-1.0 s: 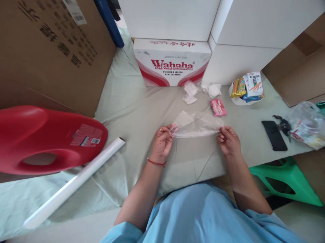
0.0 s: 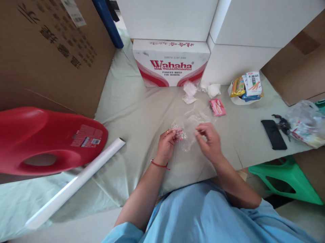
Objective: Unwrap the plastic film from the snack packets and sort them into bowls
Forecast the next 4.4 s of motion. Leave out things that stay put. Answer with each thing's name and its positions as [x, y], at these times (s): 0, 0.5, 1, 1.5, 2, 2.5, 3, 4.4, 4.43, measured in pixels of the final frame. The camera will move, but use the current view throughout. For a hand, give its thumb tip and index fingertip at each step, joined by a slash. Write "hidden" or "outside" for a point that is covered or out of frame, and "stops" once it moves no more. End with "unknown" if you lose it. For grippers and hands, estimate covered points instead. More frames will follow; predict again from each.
clear plastic film sheet: [192, 126] [194, 126] [191, 124] [195, 126] [195, 132] [204, 139] [191, 129] [189, 135] [189, 135]
left hand: [177, 130]/[180, 130] [179, 128]/[178, 133] [168, 127]/[166, 131] [180, 138]/[178, 132] [188, 133]/[175, 121] [191, 134]/[184, 125] [164, 119]/[164, 127] [172, 127]/[167, 117] [172, 127]/[167, 117]
right hand: [195, 133]/[195, 129] [183, 142]/[181, 145] [208, 135]/[209, 137] [198, 122]/[203, 113] [191, 133]/[187, 129] [194, 131]/[194, 132] [206, 119]/[204, 122] [196, 116]/[192, 111] [193, 124]/[188, 116]

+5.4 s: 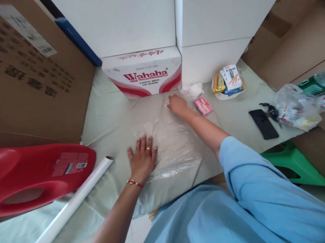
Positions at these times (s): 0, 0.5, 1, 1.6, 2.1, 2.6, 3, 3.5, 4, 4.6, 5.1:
small white plastic film wad: [168, 103] [189, 92] hidden hidden hidden hidden hidden hidden hidden hidden hidden
white bowl of snack packets: [228, 82] [228, 82] [230, 82] [244, 78] [243, 79] stops
pink snack packet: [204, 106] [204, 106] [204, 106] [204, 106] [204, 106] [204, 106] [204, 106] [203, 106] [209, 103] [217, 95] [217, 95]
translucent pink bowl: hidden hidden hidden hidden hidden hidden hidden [92, 73] [92, 73] [92, 73] [101, 108]
pile of assorted snack packets: hidden hidden hidden hidden hidden hidden hidden [83, 63] [83, 63] [83, 63] [94, 102]
left hand: [155, 147]/[151, 137] [154, 147]/[151, 137] [154, 147]/[151, 137] [154, 147]/[151, 137] [154, 147]/[151, 137] [153, 147]/[151, 137] [157, 140]/[154, 130] [157, 140]/[153, 128] [156, 140]/[153, 129] [145, 140]/[143, 130] [119, 113]/[118, 117]
right hand: [169, 103]/[170, 100] [188, 90]/[186, 89] [208, 93]/[206, 86] [236, 92]/[231, 91] [251, 91]/[252, 90] [238, 85]/[238, 83] [173, 145]/[166, 133] [208, 117]/[209, 107] [209, 107]/[212, 100] [174, 140]/[169, 139] [189, 159]/[180, 151]

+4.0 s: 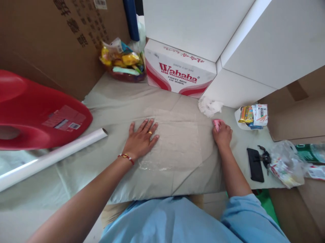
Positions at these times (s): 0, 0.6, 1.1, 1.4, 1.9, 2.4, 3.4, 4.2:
pink snack packet: [217, 124] [228, 122] stops
translucent pink bowl: [124, 69] [124, 69] [124, 82] [151, 109] [179, 92] [185, 74] [259, 148] [261, 131]
pile of assorted snack packets: [122, 58] [122, 58] [121, 74] [148, 102] [172, 94] [165, 102] stops
left hand: [157, 136]/[158, 124] [148, 131]/[149, 120] [136, 94]/[132, 96] [152, 126]/[150, 127] [156, 82]/[153, 90] [148, 85]/[157, 87] [176, 155]/[180, 145] [176, 155]/[179, 145]
right hand: [215, 128]/[220, 123] [177, 145]/[172, 141] [179, 167]/[174, 157] [188, 178]/[183, 167] [188, 177]/[184, 167] [193, 179]/[191, 166] [237, 152]/[239, 153] [245, 138]/[247, 137]

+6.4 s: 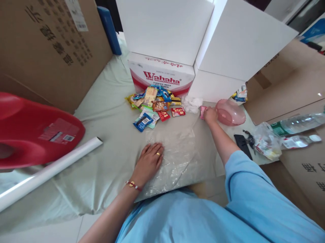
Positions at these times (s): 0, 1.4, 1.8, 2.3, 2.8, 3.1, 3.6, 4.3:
pink snack packet: [203, 112] hidden [215, 113] stops
red snack packet with biscuit picture: [178, 112] [178, 112] [178, 112] [178, 112] [177, 111] [187, 114] [172, 111] [200, 130]
red snack packet: [164, 115] [164, 115] [164, 115] [164, 115] [164, 115] [164, 115] [176, 115] [213, 128]
left hand: [162, 155]/[165, 148] [163, 154]/[165, 144] [166, 154]/[168, 145] [156, 151]/[155, 138] stops

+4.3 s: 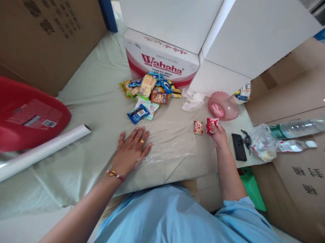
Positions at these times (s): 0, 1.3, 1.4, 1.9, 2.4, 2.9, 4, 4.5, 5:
red snack packet with biscuit picture: [198, 127] [207, 128] [213, 123] [167, 128] [207, 155] [179, 131] [167, 143] [171, 144] [171, 144]
red snack packet: [212, 126] [209, 129] [207, 126] [163, 139] [203, 167] [171, 145] [168, 147] [171, 148] [171, 148]
left hand: [150, 145]/[150, 132] [151, 147]/[150, 132] [152, 147]/[149, 132] [154, 148]/[150, 132] [155, 149]/[150, 131] [155, 149]/[151, 132] [154, 148]/[151, 132] [139, 158]/[146, 142] [142, 167]/[144, 168]
right hand: [212, 123]/[211, 122] [202, 128]/[204, 126] [206, 125]/[205, 124] [167, 137]/[163, 132] [204, 165]/[197, 161] [174, 134]/[176, 133] [174, 149]/[167, 145] [182, 166]/[179, 151] [191, 155]/[188, 155]

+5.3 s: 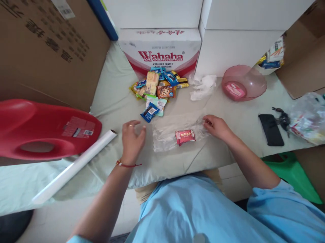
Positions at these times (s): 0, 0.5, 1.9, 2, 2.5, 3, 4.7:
clear plastic film sheet: [179, 133] [171, 129] [183, 137] [185, 137] [190, 133] [178, 132] hidden
red snack packet with biscuit picture: [185, 136] [190, 135] [179, 138] [179, 137] [186, 134] [178, 132] hidden
red snack packet: [185, 140] [190, 139] [179, 142] [179, 141] [187, 137] hidden hidden
left hand: [143, 127]/[141, 124] [182, 139]/[188, 135] [170, 139]/[168, 140] [175, 136]/[175, 136] [186, 145]/[189, 134] [183, 146]/[187, 139] [147, 163]/[148, 159]
right hand: [204, 122]/[202, 121] [180, 120]/[178, 114] [191, 145]/[178, 141] [190, 146]/[178, 142] [202, 132]/[203, 128] [179, 129]/[177, 132] unknown

